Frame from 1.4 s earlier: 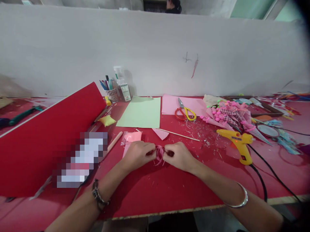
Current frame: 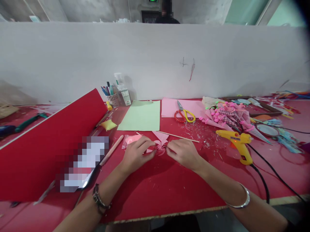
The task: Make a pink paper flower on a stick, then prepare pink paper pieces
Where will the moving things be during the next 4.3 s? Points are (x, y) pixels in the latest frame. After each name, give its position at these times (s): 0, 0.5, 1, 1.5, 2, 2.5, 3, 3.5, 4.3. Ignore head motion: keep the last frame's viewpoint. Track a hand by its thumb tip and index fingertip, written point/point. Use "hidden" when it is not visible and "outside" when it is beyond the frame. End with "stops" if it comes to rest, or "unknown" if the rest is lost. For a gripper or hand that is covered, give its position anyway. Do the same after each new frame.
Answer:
pink fringed paper piece: (160, 148) (159, 150) (162, 154) (162, 157) (160, 149) (160, 154) (160, 154) (162, 154) (159, 153)
left hand: (153, 149)/(155, 146) (151, 150)/(154, 146) (157, 154)/(157, 152) (158, 154)/(160, 153) (143, 144)/(149, 139) (76, 157)/(87, 150) (151, 154)/(154, 150) (158, 151)/(161, 152) (153, 151)/(154, 154)
right hand: (168, 147)/(171, 152) (171, 150)/(167, 149) (167, 152)/(165, 149) (165, 153)/(165, 153) (168, 146)/(165, 147) (170, 144)/(167, 145) (168, 150)/(165, 149) stops

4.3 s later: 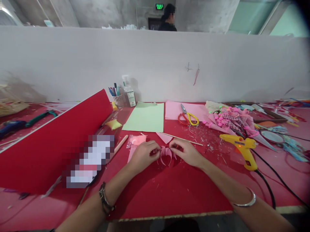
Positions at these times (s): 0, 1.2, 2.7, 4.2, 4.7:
pink fringed paper piece: (164, 153) (157, 146) (164, 151) stops
left hand: (158, 152)/(159, 154) (152, 144)/(153, 148) (159, 150)/(158, 155) stops
right hand: (172, 149)/(170, 150) (176, 143)/(174, 142) (173, 149)/(172, 151) (171, 153)/(171, 156) (174, 150)/(174, 152)

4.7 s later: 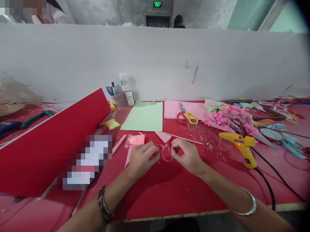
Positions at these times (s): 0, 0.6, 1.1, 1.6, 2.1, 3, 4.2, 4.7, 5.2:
pink fringed paper piece: (164, 151) (164, 153) (164, 152) (163, 152) (164, 152) (163, 163) (160, 156) (161, 160) (162, 163)
left hand: (158, 151)/(157, 155) (159, 151)/(157, 155) (158, 149)/(160, 149) (158, 150)/(160, 150) (157, 148)/(158, 146) (159, 155)/(157, 151) (153, 152)/(159, 155) (157, 155)/(161, 158) (158, 158)/(163, 161)
right hand: (173, 149)/(173, 152) (170, 153)/(170, 156) (171, 151)/(171, 154) (172, 151)/(171, 153) (172, 148)/(173, 150) (169, 151)/(174, 154) (171, 157)/(170, 156) (169, 156)/(167, 157) (169, 158)/(167, 159)

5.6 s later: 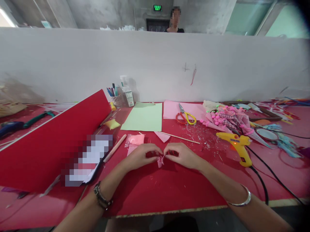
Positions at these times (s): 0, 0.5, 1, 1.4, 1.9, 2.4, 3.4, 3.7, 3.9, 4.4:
pink fringed paper piece: (160, 162) (161, 162) (160, 159) (158, 157) (158, 156) (159, 155) (163, 158) (165, 159) (163, 158) (161, 154)
left hand: (158, 157)/(162, 156) (159, 159)/(160, 162) (158, 158)/(162, 157) (97, 137)/(104, 133) (96, 143)/(99, 135) (150, 164)/(156, 146) (159, 159)/(162, 157) (160, 160)/(164, 157) (163, 163)/(162, 156) (159, 158)/(158, 157)
right hand: (167, 156)/(165, 158) (168, 157)/(165, 157) (169, 155)/(166, 156) (170, 152)/(168, 153) (171, 150)/(169, 151) (168, 149)/(166, 149) stops

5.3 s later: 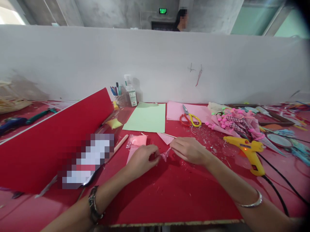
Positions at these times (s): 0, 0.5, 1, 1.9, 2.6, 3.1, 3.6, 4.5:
pink fringed paper piece: (164, 156) (161, 153) (157, 150) (156, 150) (158, 149) (162, 152) (161, 154) (161, 154)
left hand: (157, 157)/(157, 160) (156, 154)/(154, 157) (153, 150)/(150, 154) (152, 153)/(152, 154) (153, 152)/(151, 155) (156, 154)/(153, 159) (157, 154)/(152, 160) (158, 158)/(158, 153)
right hand: (174, 149)/(174, 151) (175, 147)/(174, 148) (177, 143)/(177, 145) (174, 144)/(171, 141) (172, 148)/(172, 150) (170, 156)/(174, 158) (169, 158)/(172, 161) (173, 154)/(174, 155)

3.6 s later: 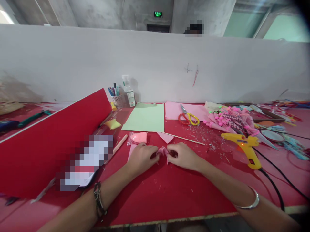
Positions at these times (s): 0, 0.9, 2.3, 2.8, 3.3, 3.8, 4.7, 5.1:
pink fringed paper piece: (161, 153) (161, 152) (158, 157) (163, 155) (162, 156) (159, 148) (155, 156) (146, 160)
left hand: (158, 153)/(153, 158) (159, 156)/(159, 152) (151, 149)/(154, 150) (157, 154)/(163, 149) (157, 156)/(160, 157) (151, 146)/(154, 147) (154, 152)/(154, 153) (144, 157)/(145, 160)
right hand: (170, 156)/(173, 158) (174, 152)/(175, 153) (171, 154)/(168, 154) (172, 152)/(168, 153) (173, 151)/(169, 151) (176, 141)/(175, 140) (158, 158)/(153, 146) (154, 161)/(151, 155)

